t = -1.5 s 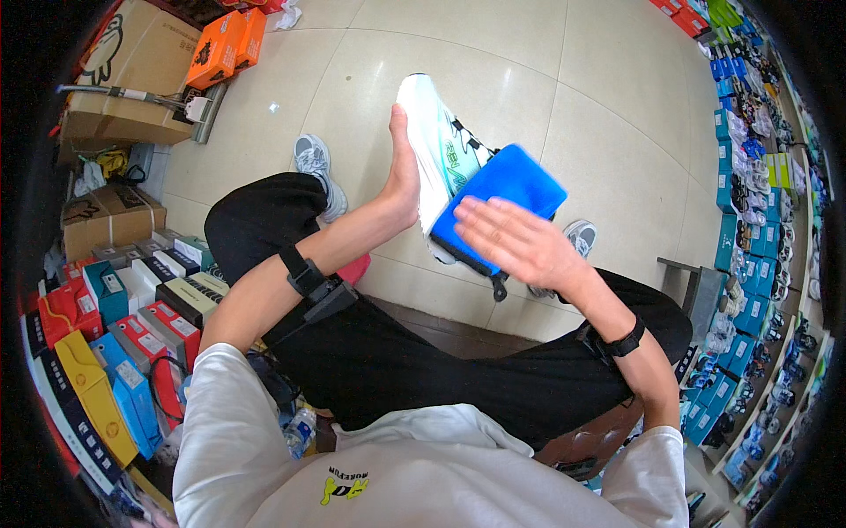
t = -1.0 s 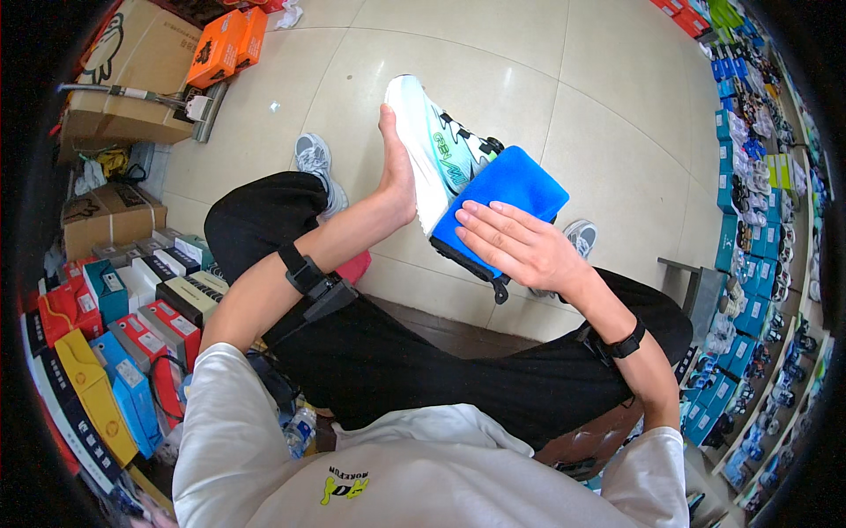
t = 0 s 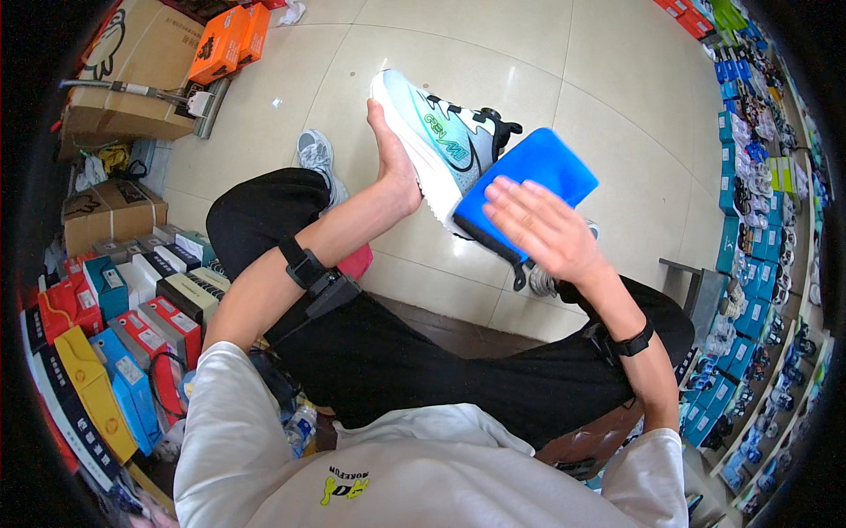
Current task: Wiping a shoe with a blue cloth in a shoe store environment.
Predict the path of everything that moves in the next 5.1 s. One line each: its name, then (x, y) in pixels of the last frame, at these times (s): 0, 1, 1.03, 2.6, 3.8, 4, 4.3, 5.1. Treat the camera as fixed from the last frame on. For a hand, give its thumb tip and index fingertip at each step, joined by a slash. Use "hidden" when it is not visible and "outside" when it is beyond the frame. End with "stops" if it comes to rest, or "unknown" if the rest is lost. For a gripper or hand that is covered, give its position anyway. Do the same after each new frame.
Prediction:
white, teal and black sneaker: (443, 148) (437, 145) (437, 148) (448, 165) stops
folded blue cloth: (526, 198) (545, 191) (542, 193) (513, 204) (497, 207) (513, 185) (498, 199) (481, 211)
left hand: (366, 96)/(432, 101) (352, 103)/(423, 102) (352, 102)/(424, 102) (400, 101)/(451, 122) (413, 100)/(470, 129) (413, 102)/(462, 128) (424, 110)/(465, 137) (438, 124)/(472, 160)
right hand: (515, 228)/(492, 201) (527, 222)/(506, 194) (527, 222)/(507, 194) (501, 236)/(476, 207) (490, 237)/(463, 211) (501, 216)/(477, 183) (491, 231)/(464, 203) (477, 239)/(447, 215)

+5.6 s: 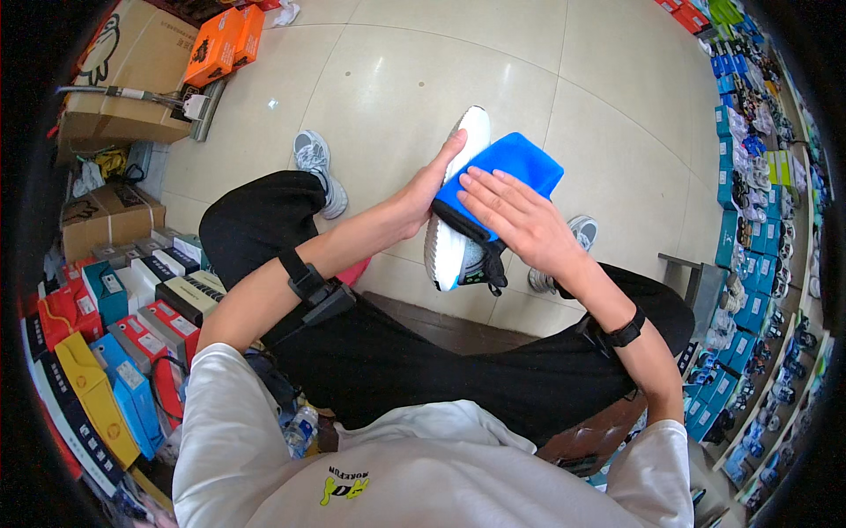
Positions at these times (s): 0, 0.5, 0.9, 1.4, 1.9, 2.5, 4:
white, teal and black sneaker: (457, 224) (459, 230) (467, 224) (465, 224) (465, 224) (466, 226) (471, 213)
folded blue cloth: (498, 189) (506, 185) (518, 172) (528, 173) (535, 167) (531, 173) (546, 170)
left hand: (458, 131)/(478, 161) (471, 129)/(488, 159) (481, 137)/(495, 165) (481, 138)/(500, 165) (481, 139)/(507, 174) (482, 135)/(508, 169) (465, 116)/(504, 143)
right hand: (491, 226)/(463, 193) (495, 223)/(469, 190) (508, 212)/(483, 179) (517, 201)/(492, 169) (526, 196)/(503, 160) (525, 202)/(498, 167) (534, 199)/(522, 152)

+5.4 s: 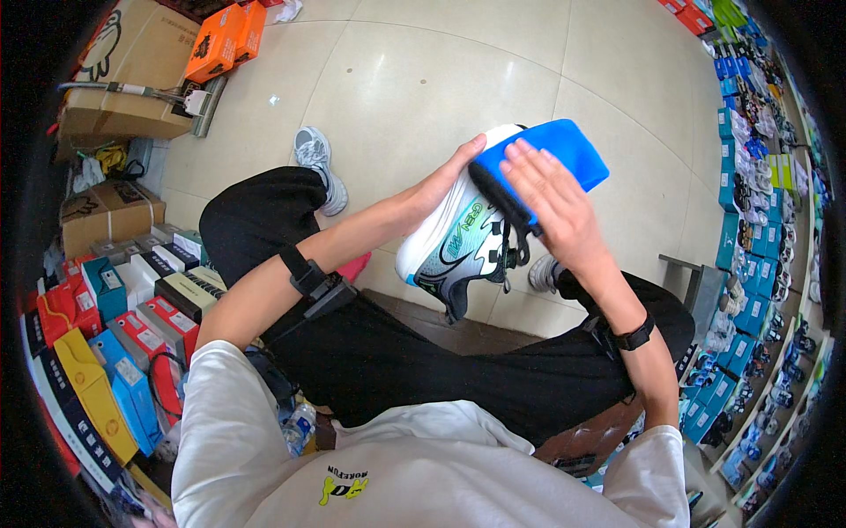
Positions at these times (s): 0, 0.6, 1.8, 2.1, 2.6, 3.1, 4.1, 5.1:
folded blue cloth: (538, 172) (530, 174) (540, 174) (544, 167) (539, 175) (528, 178) (549, 159) (562, 160)
left hand: (480, 134)/(504, 166) (479, 136)/(502, 163) (464, 118)/(503, 144) (459, 116)/(503, 141) (457, 115)/(502, 141) (451, 111)/(496, 138) (451, 112)/(504, 148) (464, 123)/(498, 155)
right hand: (526, 197)/(502, 162) (521, 199)/(496, 167) (535, 197)/(511, 163) (533, 192)/(516, 151) (530, 203)/(509, 163) (525, 206)/(504, 165) (541, 183)/(535, 137) (552, 181)/(552, 133)

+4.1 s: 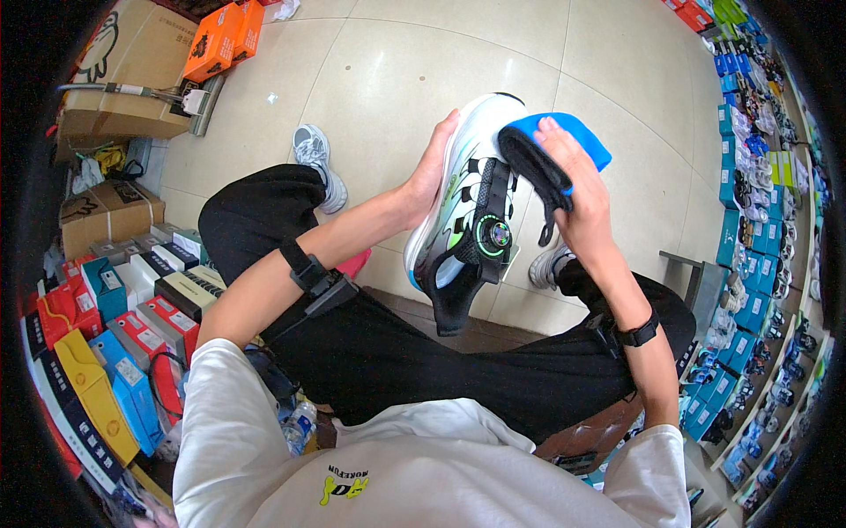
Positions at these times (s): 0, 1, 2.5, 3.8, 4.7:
white, teal and black sneaker: (471, 206) (469, 212) (451, 184) (468, 201) hidden
folded blue cloth: (553, 156) (565, 157) (523, 195) (555, 159) (511, 214)
left hand: (454, 109)/(507, 145) (468, 119)/(501, 151) (426, 103)/(467, 124) (439, 129)/(472, 133) unknown
right hand: (544, 180)/(539, 133) (555, 178)/(555, 129) (517, 221)/(497, 194) (543, 184)/(530, 149) (500, 248)/(478, 226)

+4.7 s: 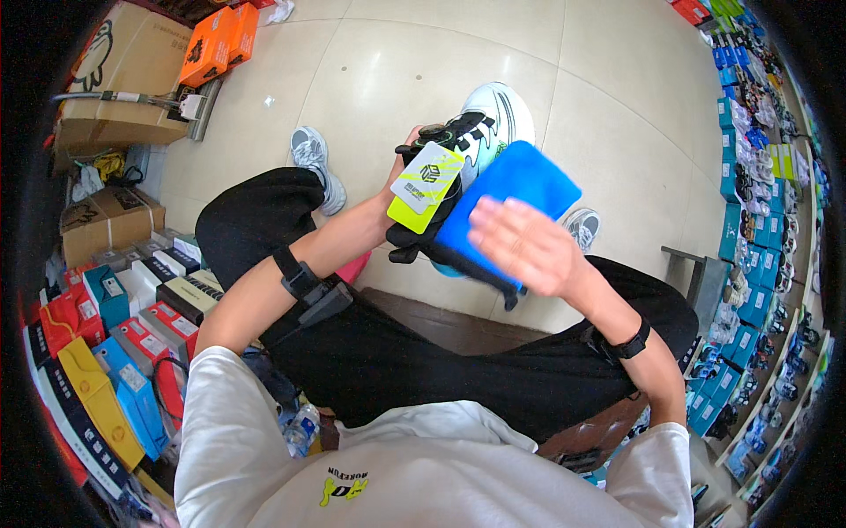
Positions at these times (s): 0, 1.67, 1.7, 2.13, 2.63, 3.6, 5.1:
white, teal and black sneaker: hidden (449, 188) (438, 188) (457, 183) (460, 184) (458, 192) (469, 201)
folded blue cloth: (506, 214) (505, 210) (498, 204) (518, 192) (518, 203) (517, 213) (537, 171)
right hand: (496, 249)/(472, 228) (496, 250)/(472, 228) (496, 237)/(472, 210) (509, 227)/(484, 200) (510, 239)/(485, 214) (509, 244)/(485, 221) (520, 201)/(516, 152)

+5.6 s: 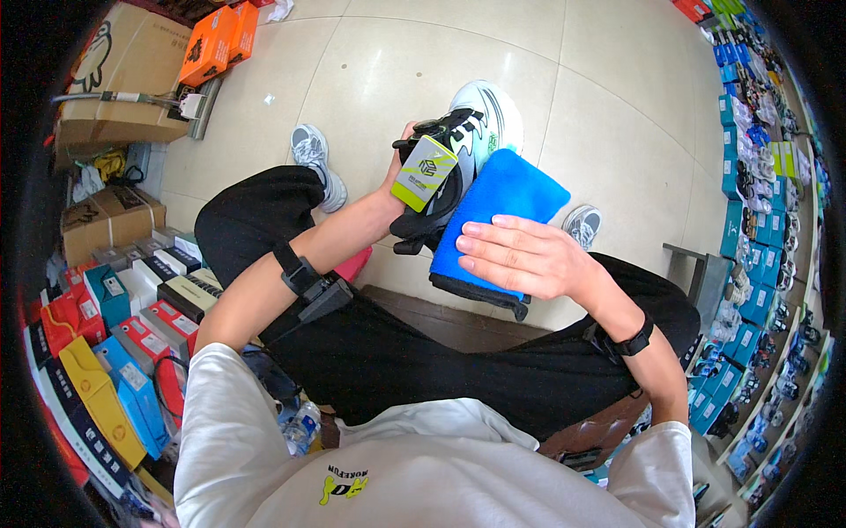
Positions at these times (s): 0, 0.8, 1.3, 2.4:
white, teal and black sneaker: (460, 172) (472, 191) (470, 192) (487, 206)
folded blue cloth: (500, 230) (563, 172) (574, 165) (584, 147)
left hand: (421, 120)/(454, 136) (443, 126)/(470, 137) (462, 136)/(482, 156) (483, 162)/(500, 195)
right hand: (496, 261)/(472, 251) (543, 211)/(522, 177) (558, 197)/(547, 159) (572, 176)/(569, 120)

